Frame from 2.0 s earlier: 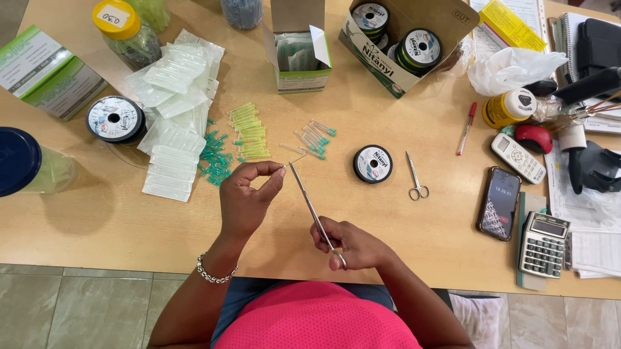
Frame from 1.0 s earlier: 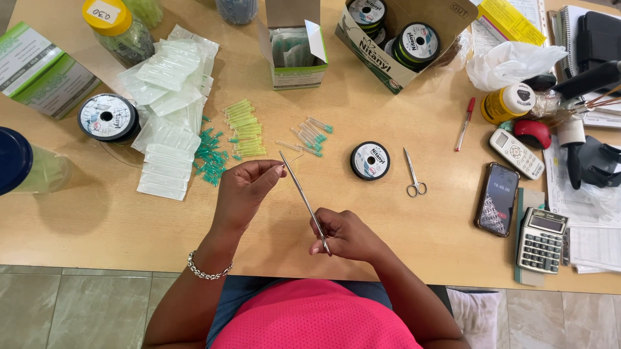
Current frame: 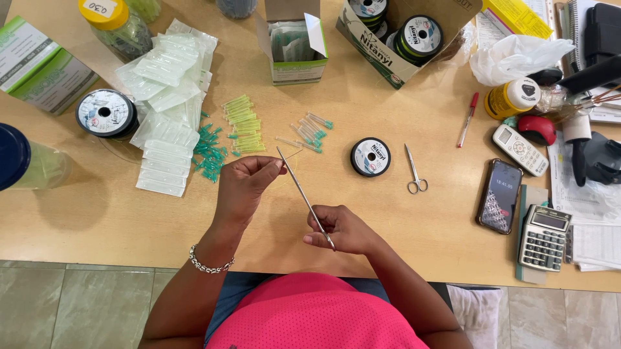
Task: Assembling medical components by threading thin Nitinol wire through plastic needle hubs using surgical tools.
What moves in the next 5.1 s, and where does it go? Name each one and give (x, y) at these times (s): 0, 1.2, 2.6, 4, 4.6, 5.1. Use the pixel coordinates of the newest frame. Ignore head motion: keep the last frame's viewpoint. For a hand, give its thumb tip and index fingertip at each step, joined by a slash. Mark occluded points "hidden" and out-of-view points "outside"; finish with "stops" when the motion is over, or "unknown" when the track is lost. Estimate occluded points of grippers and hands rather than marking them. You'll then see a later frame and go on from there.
steel forceps: (307, 201) (315, 200) (322, 213) (308, 217) stops
thin needle with clear thread: (292, 155) (298, 155) (280, 128) (307, 161) hidden hidden
green plastic needle hub: (282, 162) (289, 162) (269, 137) (299, 166) (231, 154) hidden
left hand: (281, 163)/(285, 162) (287, 164)/(292, 163) (266, 140)/(271, 140) (293, 163)/(304, 169) (218, 153)/(225, 151) (214, 154)/(217, 144)
right hand: (304, 241)/(316, 234) (316, 242)/(325, 239) (333, 245)/(341, 209) (314, 155)/(313, 154) (573, 98)/(579, 101) (520, 90)/(518, 96)

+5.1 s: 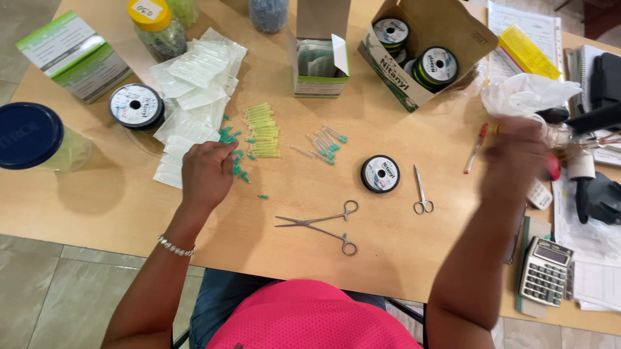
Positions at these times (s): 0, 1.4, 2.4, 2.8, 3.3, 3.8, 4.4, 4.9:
thin needle with clear thread: hidden (298, 170) (315, 182) (316, 184) (315, 185) (315, 184) (314, 187) (316, 190)
left hand: (232, 155)/(237, 146) (296, 180)/(295, 177) (312, 188)/(311, 187) (311, 191)/(313, 188) (310, 192)/(314, 188) (311, 193)/(312, 189) stops
right hand: (531, 125)/(529, 130) (324, 222)/(319, 221) (313, 175)/(319, 177) (321, 168)/(317, 170) (320, 170)/(319, 174) (320, 174)/(319, 175) (322, 176)/(319, 181) (322, 177)/(321, 183)

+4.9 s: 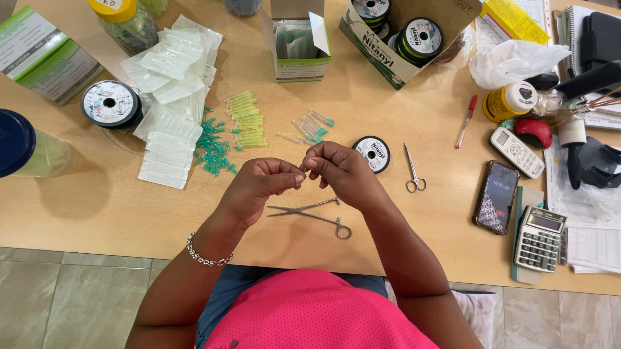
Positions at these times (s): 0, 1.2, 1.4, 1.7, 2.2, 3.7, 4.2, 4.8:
steel forceps: (310, 212) (310, 212) (310, 212) (310, 212) (310, 212) (323, 213) (310, 179) (303, 159)
thin needle with clear thread: (305, 174) (299, 169) (281, 150) (266, 132) (262, 123) (279, 117) (277, 114) (295, 129)
left hand: (300, 180)/(300, 178) (295, 171)/(296, 171) (278, 155)/(279, 154) (266, 142)/(267, 141) (264, 138)/(265, 140) (280, 125)/(279, 123) (277, 122)/(276, 120) (294, 135)/(293, 132)
right hand: (310, 160)/(309, 166) (304, 165)/(302, 157) (310, 206)/(307, 196) (336, 207)/(332, 187) (331, 194)/(328, 188) (355, 231)/(352, 218) (309, 222)/(301, 207) (326, 188)/(294, 189)

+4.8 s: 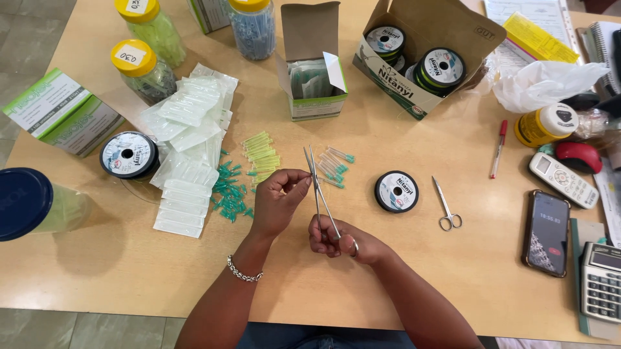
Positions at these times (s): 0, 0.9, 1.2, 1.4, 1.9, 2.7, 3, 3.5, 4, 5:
thin needle with clear thread: (312, 174) (313, 178) (315, 178) (314, 178) (315, 179) (315, 179) (312, 179) (298, 172) (319, 182) (316, 182)
left hand: (312, 181)/(310, 178) (307, 183)/(308, 180) (310, 186)/(311, 181) (307, 186)/(309, 181) (311, 187)/(310, 181) (309, 186)/(309, 179) (306, 181)/(305, 177) (292, 172)/(291, 165) (317, 188)/(316, 179) (311, 190)/(312, 180)
right hand: (351, 242)/(314, 239) (354, 242)/(323, 246) (369, 242)/(323, 247) (370, 243)/(321, 247) (364, 246)/(323, 250) (343, 242)/(333, 251) (359, 249)/(316, 250) (354, 251)/(314, 254) (376, 237)/(323, 253) (367, 232)/(328, 253)

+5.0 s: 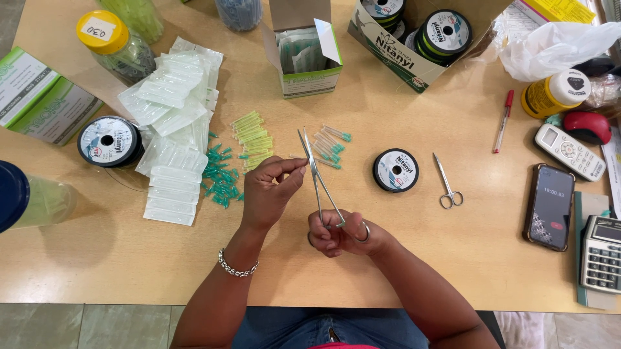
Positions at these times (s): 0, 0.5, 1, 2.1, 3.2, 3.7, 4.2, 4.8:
steel forceps: (322, 192) (327, 197) (328, 195) (327, 196) (324, 196) (332, 203) (337, 225) (337, 226)
thin needle with clear thread: (310, 162) (283, 151) (293, 156) (294, 160) (291, 159) (278, 149) (258, 140) (292, 157)
left hand: (305, 170)/(305, 160) (275, 157)/(278, 147) (285, 162)/(289, 154) (293, 163)/(292, 164) (288, 164)/(282, 170) (272, 152)/(270, 153) (253, 142)/(250, 143) (285, 158)/(284, 157)
right hand: (365, 213)/(325, 236) (333, 247)/(348, 230) (336, 243)/(353, 230) (332, 239)/(350, 230) (328, 240)/(346, 233) (333, 255)/(344, 232) (375, 250)/(363, 219) (305, 164)/(296, 152)

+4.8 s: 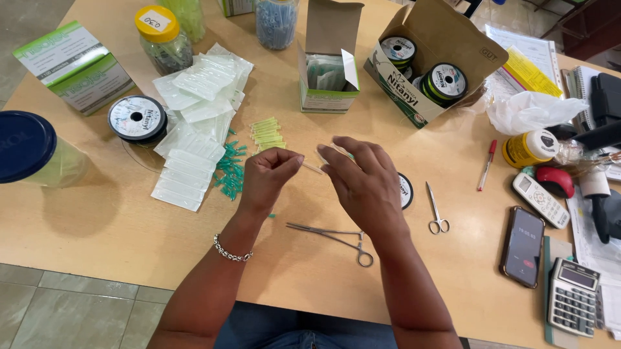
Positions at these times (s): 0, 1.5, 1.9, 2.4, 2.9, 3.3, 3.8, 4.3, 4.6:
thin needle with clear thread: (310, 159) (325, 164) (344, 162) (370, 166) (364, 161) (374, 175) (372, 175) (356, 188) (385, 186)
left hand: (303, 158)/(302, 158) (313, 165)/(321, 165) (339, 137)/(340, 131) (355, 176)/(363, 171) (348, 164)/(357, 146) (359, 193)/(373, 181) (356, 181)/(369, 167) (343, 172)/(353, 149) (365, 196)/(377, 197)
right hand: (324, 163)/(320, 150) (333, 166)/(331, 166) (349, 171)/(347, 169) (382, 159)/(378, 159) (365, 164)/(365, 163) (387, 169)/(380, 169) (389, 181)/(379, 184) (366, 195)/(360, 193) (399, 188)/(389, 185)

